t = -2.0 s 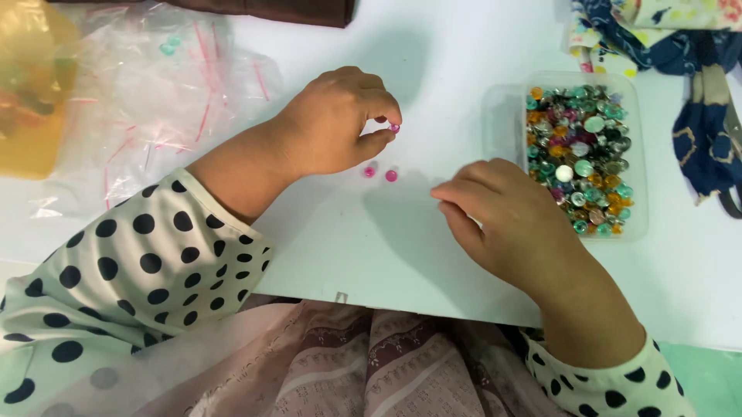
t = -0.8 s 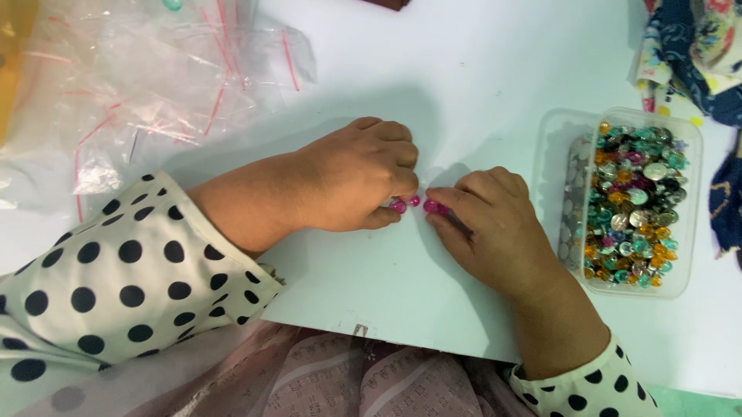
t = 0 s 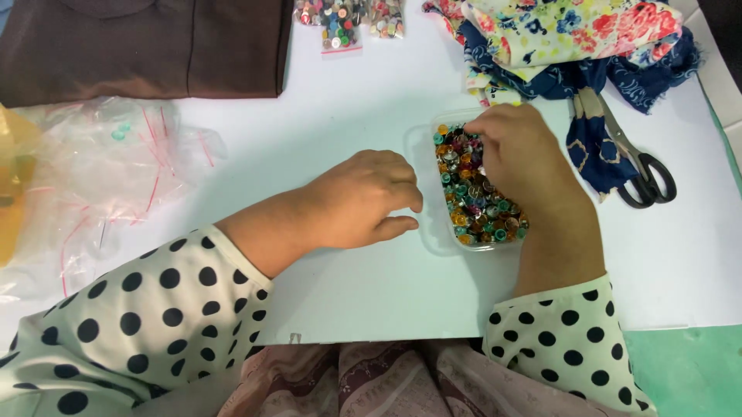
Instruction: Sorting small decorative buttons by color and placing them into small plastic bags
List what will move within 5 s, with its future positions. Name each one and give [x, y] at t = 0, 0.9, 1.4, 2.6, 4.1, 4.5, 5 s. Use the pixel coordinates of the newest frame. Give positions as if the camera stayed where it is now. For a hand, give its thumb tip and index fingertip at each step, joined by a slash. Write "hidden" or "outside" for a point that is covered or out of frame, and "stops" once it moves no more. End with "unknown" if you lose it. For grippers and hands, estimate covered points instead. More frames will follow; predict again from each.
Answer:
left hand: [413, 219]/[413, 208] [461, 194]/[461, 168] [448, 191]/[455, 178] [297, 198]/[294, 194] [466, 170]/[476, 179] [473, 158]/[464, 158] [472, 160]/[473, 153]
right hand: [487, 130]/[470, 128] [492, 164]/[492, 169] [483, 162]/[483, 160] [345, 194]/[331, 192] [517, 163]/[500, 155] [507, 174]/[503, 179] [499, 166]/[506, 167]

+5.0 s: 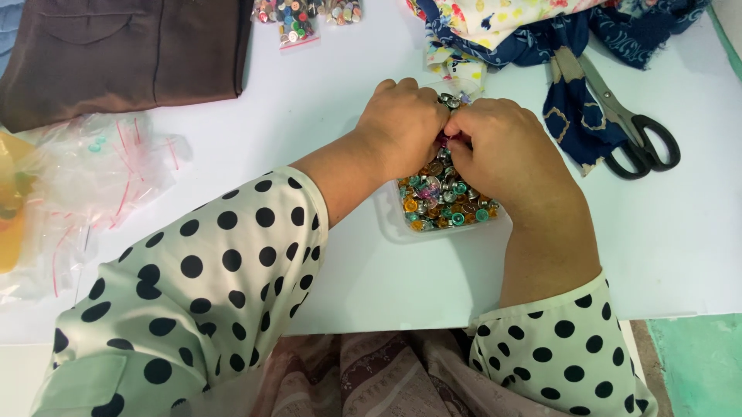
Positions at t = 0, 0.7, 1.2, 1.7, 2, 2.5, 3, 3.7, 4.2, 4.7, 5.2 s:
pink button: hidden [249, 184] [248, 193] [256, 212] [256, 214] [255, 217] [255, 217] [255, 217] [255, 217] [255, 217] hidden
pink button: hidden hidden [270, 197] [284, 207] stops
pink button: hidden hidden hidden hidden hidden hidden [400, 115] [328, 147] [276, 170] hidden hidden
pink button: hidden hidden hidden hidden hidden hidden hidden [428, 173] [339, 175] [263, 192] [294, 197]
left hand: [431, 140]/[431, 132] [254, 189]/[247, 182] [250, 196]/[243, 191] [257, 219]/[250, 207] [260, 236]/[252, 210] [266, 231]/[259, 194] [343, 222]/[342, 202] [394, 122]/[410, 125] [280, 170]/[284, 169] [254, 205]/[253, 205] [250, 222]/[259, 224]
right hand: [453, 143]/[460, 143] [354, 177]/[356, 177] [253, 194]/[246, 187] [269, 192]/[263, 189] [274, 221]/[265, 188] [268, 205]/[265, 177] [423, 186]/[420, 176] [434, 172]/[426, 172] [341, 173]/[341, 168] [269, 188]/[259, 181] [297, 200]/[294, 192]

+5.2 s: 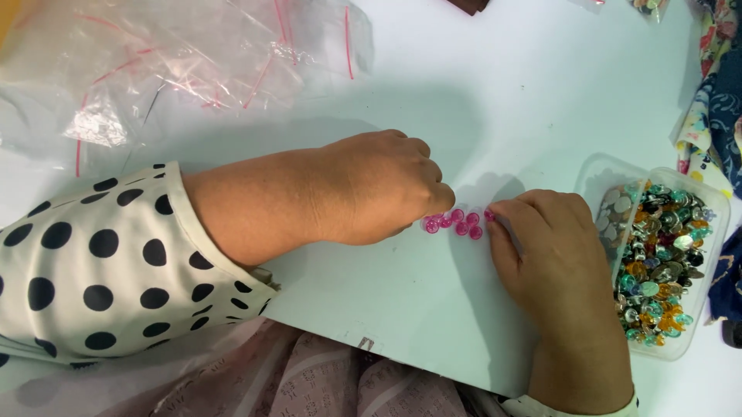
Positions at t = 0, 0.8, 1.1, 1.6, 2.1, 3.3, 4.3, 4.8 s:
small clear zip bag with red seal: hidden hidden hidden hidden hidden [289, 90] [493, 196] [493, 199]
left hand: [400, 199]/[411, 210] [414, 233]/[421, 210] [411, 232]/[419, 209] [414, 226]/[418, 207] [423, 224]/[444, 194] [273, 312]/[275, 263] [489, 194]/[479, 193] [481, 199]/[465, 195]
right hand: [492, 222]/[493, 209] [468, 246]/[477, 203] [465, 242]/[469, 204] [458, 242]/[459, 202] [451, 247]/[482, 192] [340, 142]/[323, 104] [553, 229]/[572, 188] [527, 218]/[516, 205]

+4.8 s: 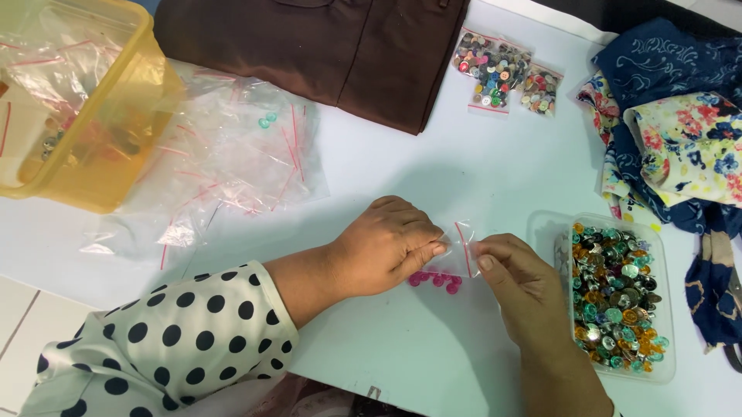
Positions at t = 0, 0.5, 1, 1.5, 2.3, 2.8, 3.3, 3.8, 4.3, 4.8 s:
small clear zip bag with red seal: [453, 248] [454, 252] [452, 255] [461, 263] [425, 215] [433, 237] [434, 244] [428, 226] [439, 263] [413, 199]
left hand: [439, 246]/[431, 247] [457, 295]/[463, 210] [458, 281]/[466, 222] [465, 276]/[479, 231] [436, 247]/[443, 192] [439, 271]/[450, 215] [443, 277]/[456, 218] [441, 261]/[449, 198] [442, 292]/[463, 237] [433, 233]/[434, 170]
right hand: [484, 260]/[474, 251] [482, 261]/[480, 271] [474, 267]/[472, 270] [478, 262]/[485, 263] [450, 290]/[454, 262] [479, 257]/[476, 251] [480, 264]/[487, 259] [453, 284]/[435, 275] [484, 266]/[477, 269] [445, 273]/[436, 265]

